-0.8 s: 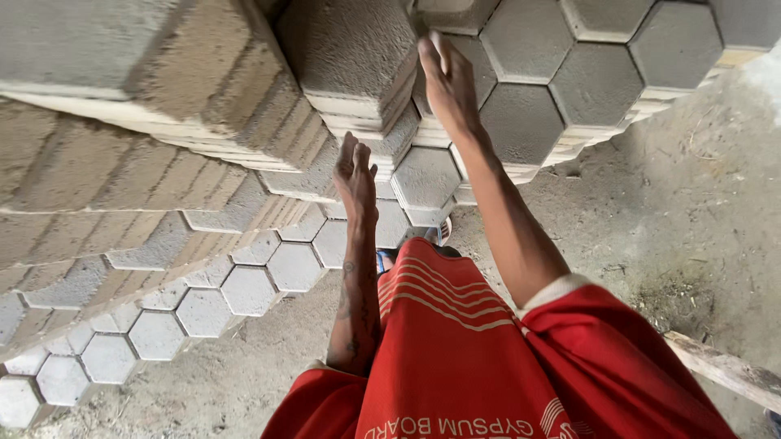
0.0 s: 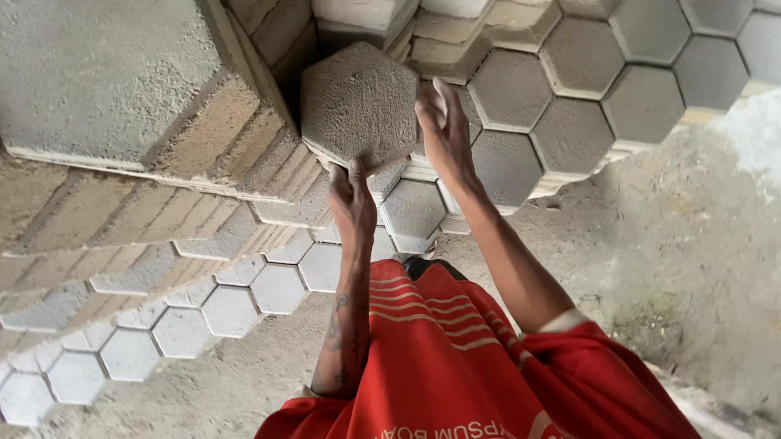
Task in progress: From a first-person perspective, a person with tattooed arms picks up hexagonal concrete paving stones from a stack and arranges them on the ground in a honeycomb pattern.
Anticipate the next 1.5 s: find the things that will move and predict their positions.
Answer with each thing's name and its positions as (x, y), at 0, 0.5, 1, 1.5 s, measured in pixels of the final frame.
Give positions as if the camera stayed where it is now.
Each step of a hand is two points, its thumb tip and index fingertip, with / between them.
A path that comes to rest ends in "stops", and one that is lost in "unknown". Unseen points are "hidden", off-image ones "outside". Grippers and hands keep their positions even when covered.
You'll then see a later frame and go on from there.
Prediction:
gray hexagonal concrete paver: (359, 106) (363, 112) (369, 123) (378, 138)
left hand: (353, 162)/(353, 189) (342, 158)/(307, 153) (332, 159)/(310, 138) (344, 179)/(319, 155)
right hand: (422, 103)/(435, 77) (411, 116)/(422, 97) (409, 101)/(430, 79) (427, 133)/(443, 105)

